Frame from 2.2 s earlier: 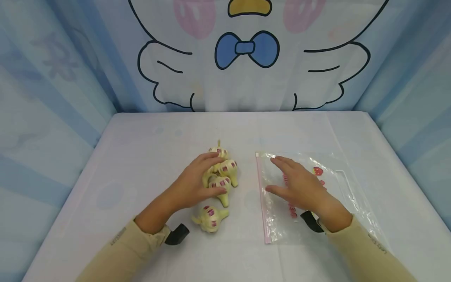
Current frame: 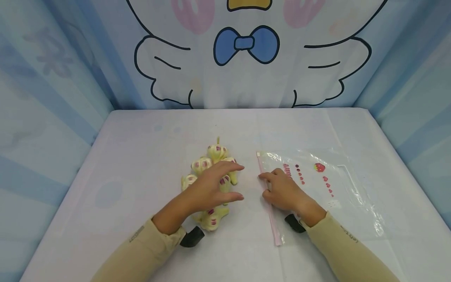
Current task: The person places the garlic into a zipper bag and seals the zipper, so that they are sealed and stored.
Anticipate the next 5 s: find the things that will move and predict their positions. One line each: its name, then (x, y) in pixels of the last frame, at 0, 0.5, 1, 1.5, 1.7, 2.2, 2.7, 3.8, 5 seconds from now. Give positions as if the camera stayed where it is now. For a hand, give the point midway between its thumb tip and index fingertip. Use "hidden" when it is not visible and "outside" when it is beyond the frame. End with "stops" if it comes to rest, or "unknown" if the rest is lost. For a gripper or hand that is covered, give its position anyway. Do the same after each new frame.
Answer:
clear zipper bag with pink seal: (319, 194) (319, 195) (318, 194) (316, 193) (315, 193) (314, 191) (313, 191) (301, 188) (289, 179)
left hand: (244, 182) (248, 182) (254, 184) (261, 178) (266, 176) (274, 179) (275, 184) (266, 182) (266, 179)
right hand: (263, 183) (267, 182) (270, 180) (272, 178) (273, 178) (273, 179) (273, 178) (280, 171) (290, 169)

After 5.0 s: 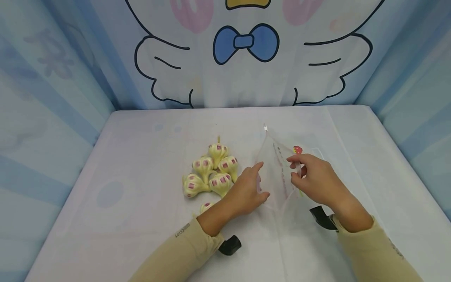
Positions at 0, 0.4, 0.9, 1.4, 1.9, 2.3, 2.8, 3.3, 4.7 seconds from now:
clear zipper bag with pink seal: (290, 177) (290, 174) (292, 174) (291, 174) (291, 172) (293, 172) (291, 166) (292, 167) (292, 170)
right hand: (291, 167) (307, 156) (312, 156) (310, 157) (313, 157) (318, 156) (315, 150) (312, 157) (300, 153)

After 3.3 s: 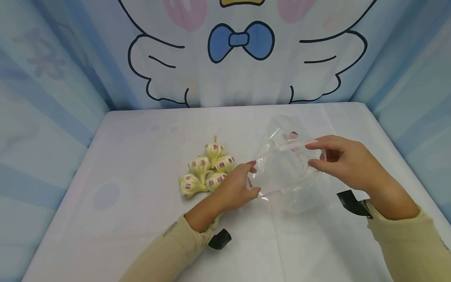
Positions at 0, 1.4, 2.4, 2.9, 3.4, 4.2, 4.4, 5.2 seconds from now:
garlic bulb with purple marks: (203, 212) (203, 212) (203, 212) (204, 216) (203, 215) (209, 209) (214, 204) (243, 179)
left hand: (259, 174) (257, 179) (214, 211) (215, 215) (214, 214) (218, 209) (223, 204) (249, 181)
right hand: (309, 156) (296, 152) (295, 150) (296, 150) (295, 150) stops

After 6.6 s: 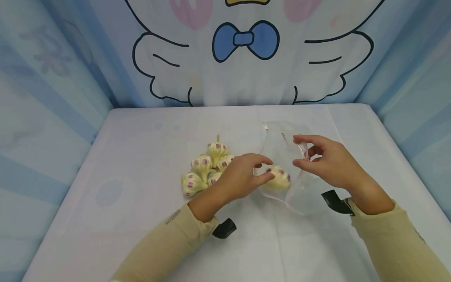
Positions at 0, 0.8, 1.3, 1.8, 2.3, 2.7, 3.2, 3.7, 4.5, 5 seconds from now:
garlic bulb with purple marks: (214, 178) (214, 178) (214, 178) (214, 178) (214, 178) (214, 178) (224, 184) (226, 190) stops
left hand: (274, 171) (275, 172) (274, 172) (257, 174) (231, 176) (227, 178) (227, 182) (226, 185) (231, 187) (231, 189)

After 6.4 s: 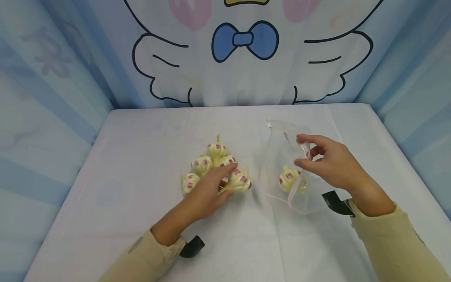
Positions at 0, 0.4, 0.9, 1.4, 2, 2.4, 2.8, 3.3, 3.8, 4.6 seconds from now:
clear zipper bag with pink seal: (289, 167) (289, 167) (289, 167) (284, 168) (281, 165) stops
garlic bulb with purple marks: (239, 181) (254, 178) (267, 177) (273, 178) (269, 181) (271, 178) (273, 173) (279, 171) (287, 175) (287, 175)
left hand: (237, 179) (244, 180) (257, 180) (263, 180) (264, 181) (261, 178) (261, 178) (263, 176) (267, 177) (230, 170)
right hand: (297, 150) (297, 150) (296, 150) (290, 148) (284, 147) (283, 147) (282, 147) (281, 146) (281, 146) (285, 145)

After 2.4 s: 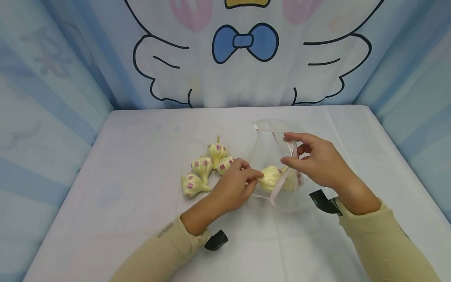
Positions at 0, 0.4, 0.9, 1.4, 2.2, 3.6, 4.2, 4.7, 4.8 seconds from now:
garlic bulb with purple marks: (271, 179) (273, 174) (280, 172) (287, 176) stops
left hand: (261, 179) (261, 178) (264, 176) (267, 177) (230, 170) (198, 186) (203, 191) (210, 193) (212, 193)

